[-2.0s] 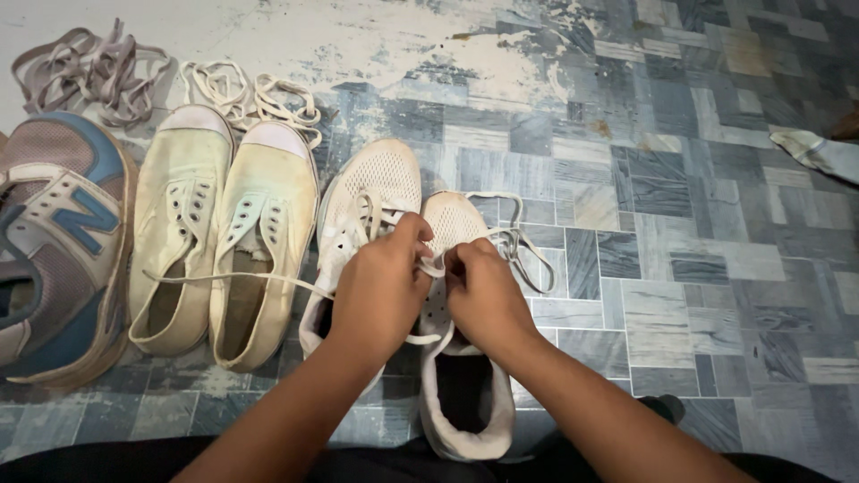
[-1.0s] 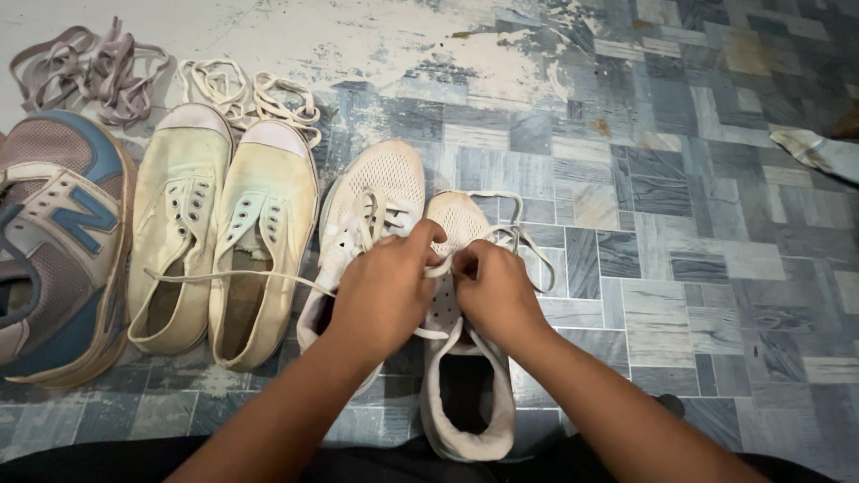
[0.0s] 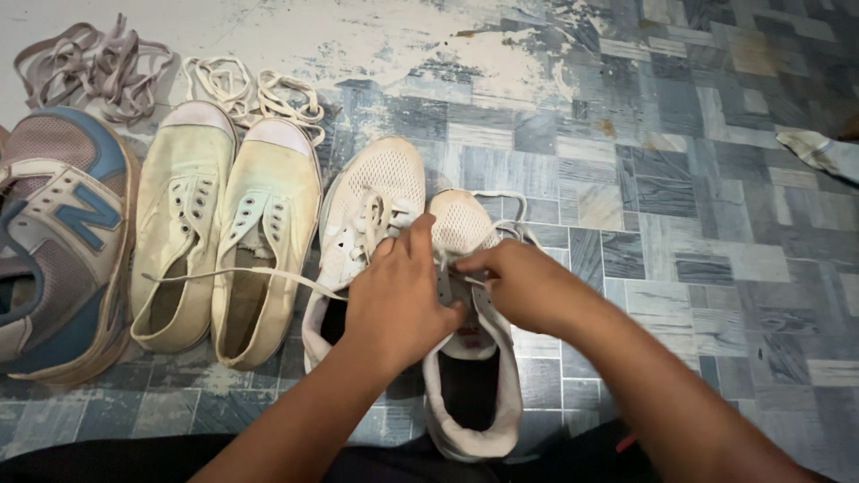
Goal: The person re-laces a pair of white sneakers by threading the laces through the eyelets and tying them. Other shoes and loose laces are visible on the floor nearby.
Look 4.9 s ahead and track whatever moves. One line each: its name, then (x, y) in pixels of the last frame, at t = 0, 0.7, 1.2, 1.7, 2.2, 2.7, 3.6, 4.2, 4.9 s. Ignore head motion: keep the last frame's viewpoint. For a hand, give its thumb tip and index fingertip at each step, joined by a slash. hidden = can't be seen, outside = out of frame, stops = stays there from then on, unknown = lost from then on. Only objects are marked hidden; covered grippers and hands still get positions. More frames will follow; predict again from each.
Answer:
white shoelace: (478, 278) (475, 278) (471, 281) (508, 238) (478, 251) (474, 273) (468, 268) (461, 270) (461, 288)
left hand: (459, 308)/(427, 212) (447, 290)/(428, 261) (431, 277)/(431, 256) (430, 279)/(428, 265) stops
right hand: (489, 282)/(451, 264) (504, 299)/(498, 301) (513, 311)/(488, 311) (452, 275)/(452, 267) (482, 320)/(473, 316) (500, 388)/(535, 378) (477, 407)/(499, 403) (465, 311)/(467, 283) (517, 405)/(514, 407)

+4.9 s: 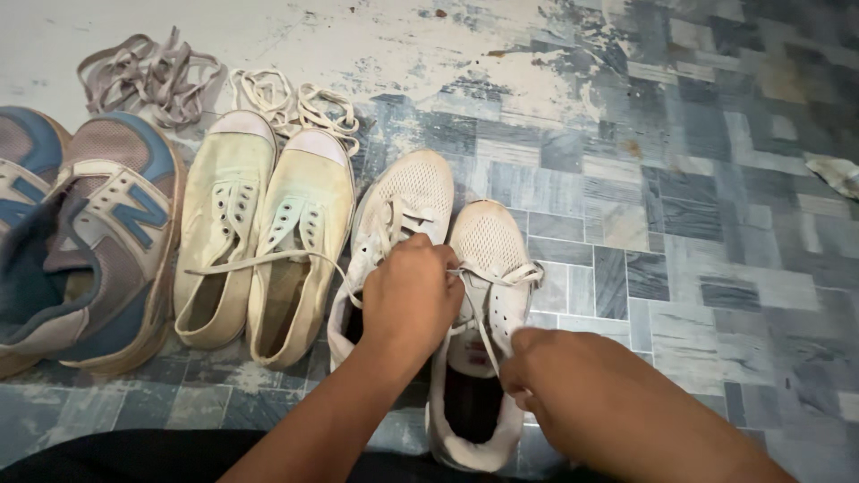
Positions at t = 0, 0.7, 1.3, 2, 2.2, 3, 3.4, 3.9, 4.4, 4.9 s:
white shoelace: (483, 293) (483, 293) (477, 279) (487, 281) (491, 283) (472, 292) (479, 296) (472, 276) (479, 283) (479, 286)
right hand: (536, 411)/(533, 413) (495, 300)/(520, 322) (498, 299)/(502, 293) (481, 374)/(473, 375) (469, 385)/(470, 385) (465, 463)/(496, 480) (477, 330)/(497, 282) (480, 308)/(475, 290) (459, 388)/(468, 381) (459, 347)/(485, 370)

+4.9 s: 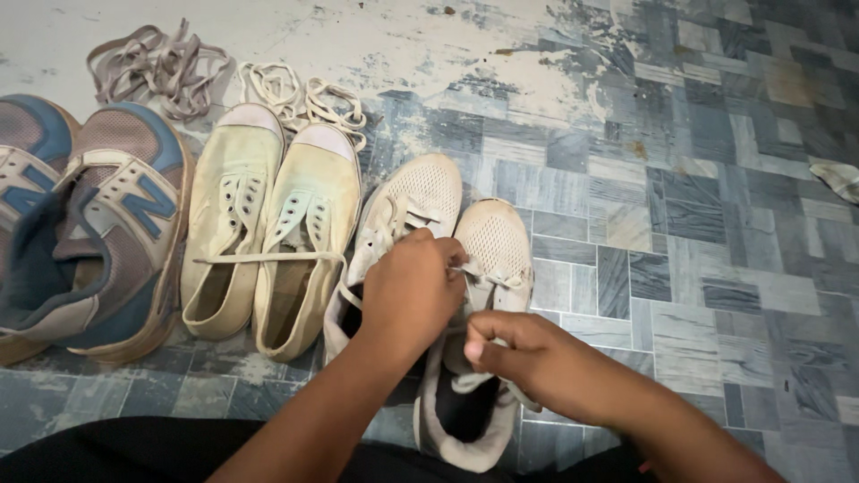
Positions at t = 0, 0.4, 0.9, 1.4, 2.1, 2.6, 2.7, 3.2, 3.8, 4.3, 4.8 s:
white shoelace: (483, 287) (484, 280) (479, 276) (488, 281) (476, 292) (483, 305) (495, 310) (500, 330) (497, 292) (504, 293) (481, 277)
left hand: (452, 277)/(459, 262) (456, 278)/(458, 255) (453, 274)/(448, 269) (465, 282)/(461, 273) (445, 265)/(440, 259) (450, 271)/(445, 265) (455, 273)/(457, 261) (457, 281)/(470, 258) (458, 278)/(467, 260) (458, 277)/(472, 253) (471, 286)/(449, 265)
right hand: (463, 348)/(489, 371) (488, 310)/(508, 314) (487, 317)/(492, 324) (493, 294)/(501, 284) (475, 307)/(481, 321) (481, 323)/(504, 340) (493, 302)/(501, 318) (503, 318)/(517, 300) (507, 278)/(506, 266) (519, 271)/(507, 268) (484, 290)/(495, 291)

